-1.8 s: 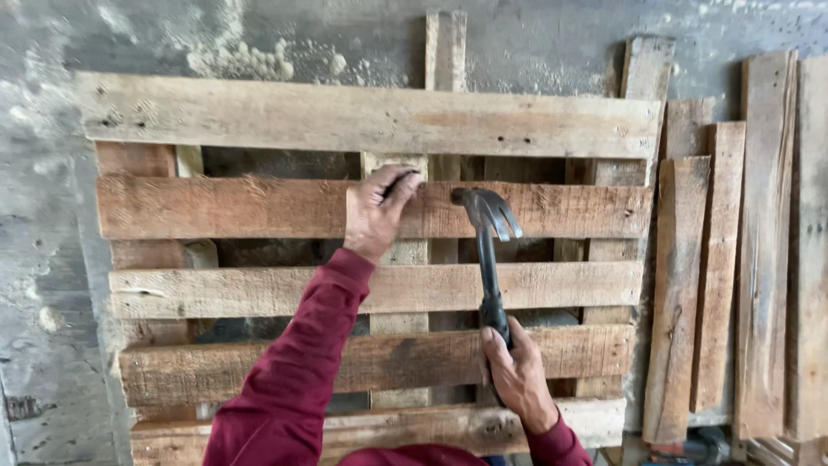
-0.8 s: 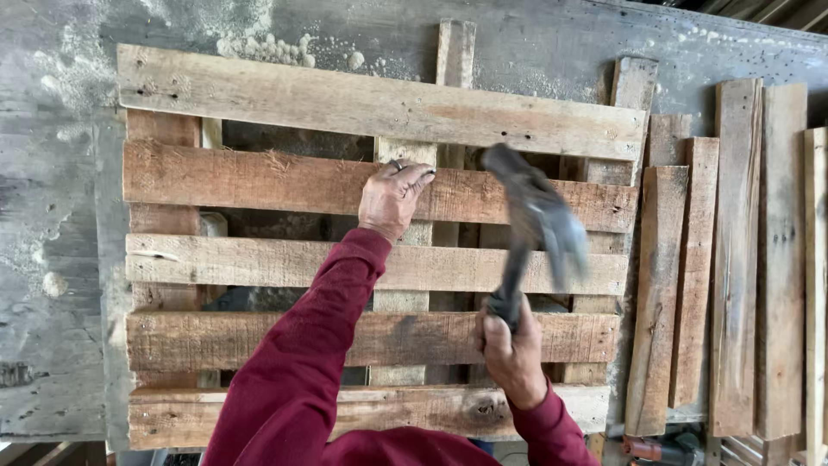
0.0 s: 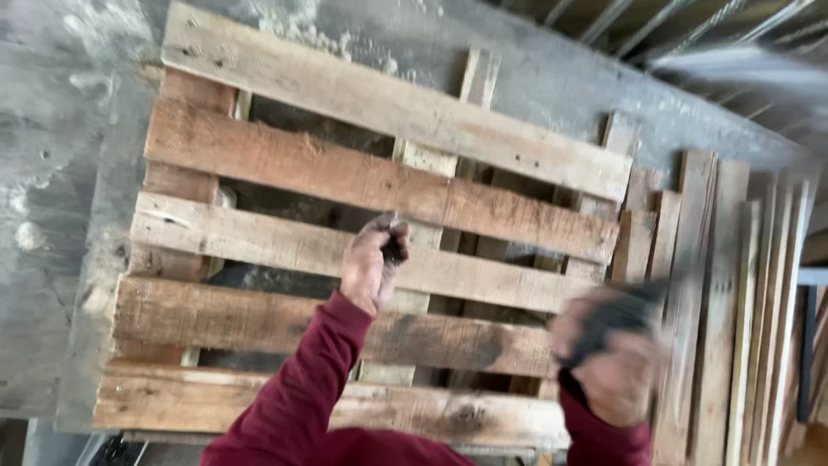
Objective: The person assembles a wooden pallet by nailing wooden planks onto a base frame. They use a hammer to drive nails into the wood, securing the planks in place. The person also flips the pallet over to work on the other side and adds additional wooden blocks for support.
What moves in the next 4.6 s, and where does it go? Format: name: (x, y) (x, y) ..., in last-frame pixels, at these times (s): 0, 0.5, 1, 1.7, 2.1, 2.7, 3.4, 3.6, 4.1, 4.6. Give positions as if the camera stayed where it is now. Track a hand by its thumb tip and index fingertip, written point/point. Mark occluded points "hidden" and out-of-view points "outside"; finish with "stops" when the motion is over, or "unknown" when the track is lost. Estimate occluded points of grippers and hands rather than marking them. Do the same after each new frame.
claw hammer with black grip: (679, 272) (708, 272) (519, 254) (460, 287) (481, 292) (451, 272) (605, 267) (752, 376) (598, 313) (468, 314)
handful of dark nails: (392, 246) (388, 230) (396, 227) (400, 206) (391, 195) (391, 208) (375, 214) (368, 216) (365, 221) (396, 234)
left hand: (385, 227)/(393, 219) (387, 214)/(392, 211) (392, 216)/(392, 217) (405, 198)/(408, 200) (402, 196)/(402, 197) (405, 206)/(408, 197) (363, 202)/(365, 207) (361, 206)/(362, 196) (382, 209)/(380, 205) (405, 230)/(403, 224)
right hand: (633, 318)/(586, 306) (660, 323)/(662, 323) (513, 325)/(505, 315) (460, 327)/(457, 325) (469, 333)/(464, 330) (463, 322)/(461, 319) (570, 337)/(556, 329) (628, 327)/(603, 298) (507, 317)/(499, 302) (461, 353)/(462, 351)

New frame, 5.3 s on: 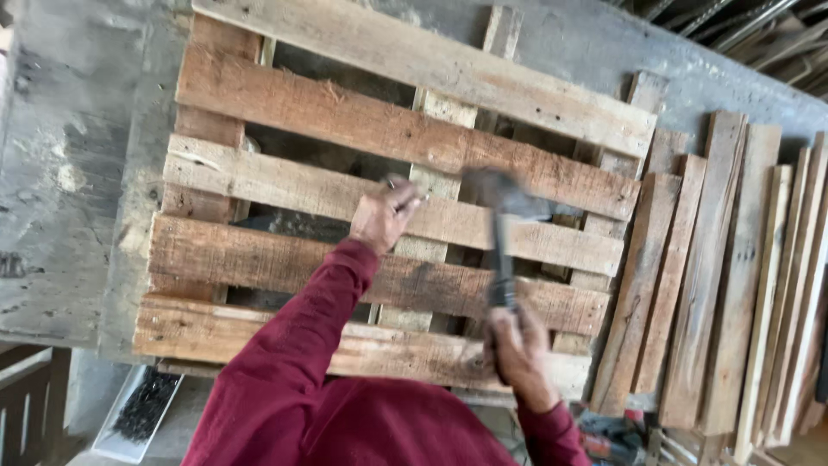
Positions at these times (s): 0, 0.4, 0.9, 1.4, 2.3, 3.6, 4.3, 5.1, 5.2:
claw hammer with black grip: (499, 259) (475, 266) (474, 285) (468, 276) (476, 291) (502, 301) (501, 284) (725, 457) (467, 298)
handful of dark nails: (404, 198) (357, 172) (362, 191) (377, 188) (408, 226) (437, 221) (376, 220) (392, 222) (388, 236)
left hand: (418, 195)/(424, 183) (355, 166)/(355, 156) (339, 173)/(353, 169) (360, 172)/(366, 167) (399, 195)/(397, 206) (453, 224)/(449, 214) (376, 216)/(385, 207) (385, 220)/(388, 219) (388, 221)/(393, 218)
right hand: (499, 308)/(490, 306) (472, 298)/(470, 297) (485, 309)/(481, 310) (479, 305)/(483, 296) (475, 325)/(474, 325) (491, 341)/(485, 339) (504, 333)/(496, 341) (550, 360)/(533, 337) (475, 332)/(470, 323)

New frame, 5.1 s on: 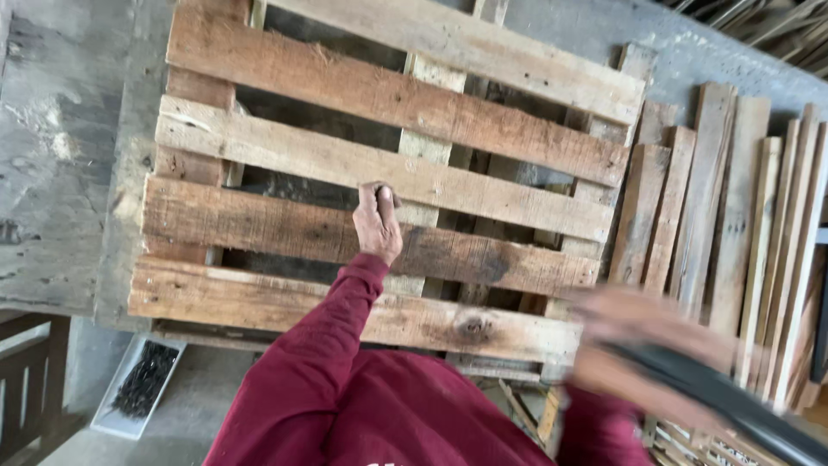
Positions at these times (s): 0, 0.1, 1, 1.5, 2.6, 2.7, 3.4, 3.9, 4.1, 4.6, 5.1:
claw hammer with black grip: (724, 401) (467, 271) (496, 295) (493, 290) (507, 307) (473, 301) (428, 309) (383, 321) (381, 323) (383, 329) (384, 332)
handful of dark nails: (389, 198) (386, 211) (398, 219) (409, 231) (350, 241) (349, 238) (355, 253) (338, 256) (336, 245) (347, 242) (352, 242)
left hand: (383, 196)/(386, 195) (386, 196)/(391, 194) (415, 212)/(413, 209) (424, 226)/(421, 219) (352, 226)/(347, 222) (345, 220)/(353, 222) (351, 228)/(359, 225) (342, 233)/(348, 233) (344, 232)/(343, 233) (365, 249)/(367, 241) (366, 252)/(370, 243)
right hand: (548, 320)/(531, 300) (476, 302)/(471, 296) (486, 330)/(488, 322) (486, 332)/(480, 324) (485, 327)/(479, 318) (483, 337)/(479, 331) (419, 348)/(415, 352) (365, 352)/(362, 355) (361, 358)/(360, 359) (360, 361)/(361, 363) (359, 367)/(357, 369)

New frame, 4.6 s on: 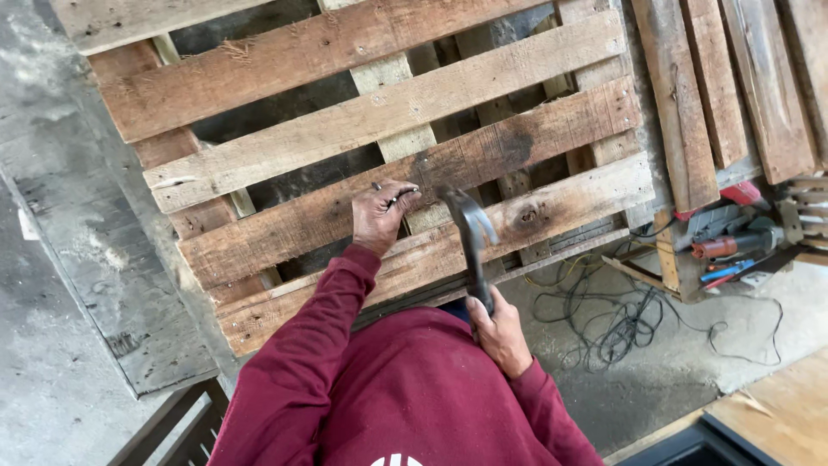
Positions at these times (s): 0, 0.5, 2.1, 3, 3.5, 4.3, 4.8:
claw hammer with black grip: (475, 261) (479, 258) (468, 255) (511, 270) (576, 236) (711, 122) (732, 106)
handful of dark nails: (399, 197) (403, 195) (363, 155) (428, 234) (565, 281) (670, 227) (633, 238)
left hand: (417, 195)/(415, 187) (419, 196)/(419, 187) (362, 144)/(362, 140) (424, 206)/(430, 216) (570, 268)/(577, 267) (680, 220)/(684, 205) (627, 220)/(637, 223)
right hand: (469, 299)/(471, 302) (469, 299)/(469, 304) (464, 294)/(470, 301) (517, 322)/(512, 331) (617, 296)/(619, 300) (764, 171)/(753, 159) (677, 208)/(667, 195)

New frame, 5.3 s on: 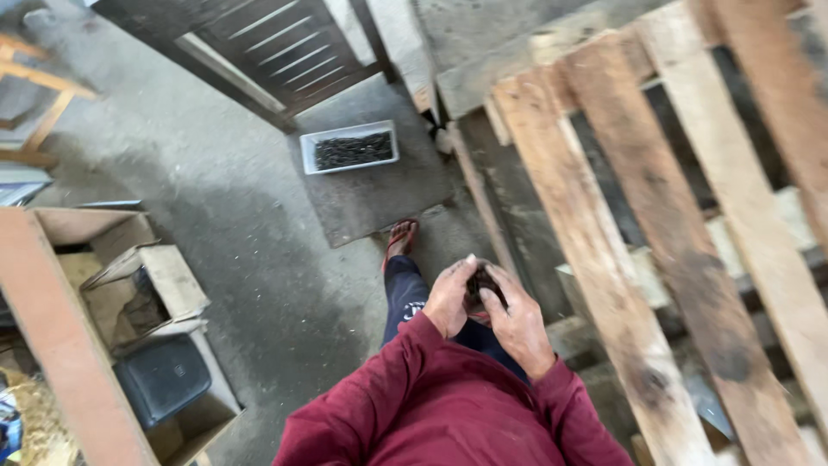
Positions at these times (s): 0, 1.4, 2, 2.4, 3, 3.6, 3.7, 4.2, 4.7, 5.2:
wooden pallet: (737, 194) (799, 242) outside outside outside outside outside outside outside (815, 259)
left hand: (470, 262)/(483, 268) (593, 272)/(580, 270) (803, 369)/(749, 380) outside (823, 294)/(812, 266) outside outside outside/(791, 288) (813, 276)/(779, 241) (763, 129)/(804, 75)
right hand: (485, 293)/(488, 268) (606, 367)/(591, 355) outside outside outside (822, 371)/(810, 353) outside (820, 331)/(799, 317) (791, 300)/(788, 306) (702, 270)/(723, 259)

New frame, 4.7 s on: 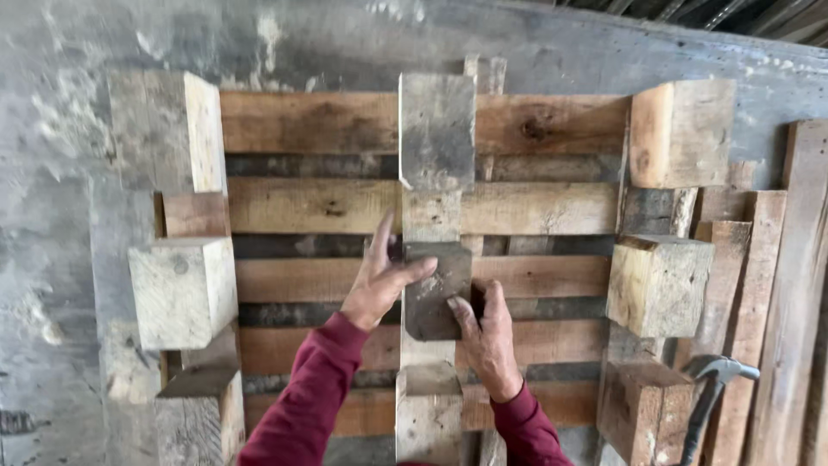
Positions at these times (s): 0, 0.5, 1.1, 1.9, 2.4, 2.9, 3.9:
wooden pallet: (431, 276) (381, 330) (366, 329) (315, 440) outside outside outside
left hand: (431, 268)/(398, 225) (199, 315)/(124, 280) (188, 295)/(130, 245) (136, 422)/(83, 407) (139, 414)/(105, 392) outside outside
right hand: (453, 299)/(468, 282) outside/(329, 460) (366, 452)/(440, 400) outside outside outside outside

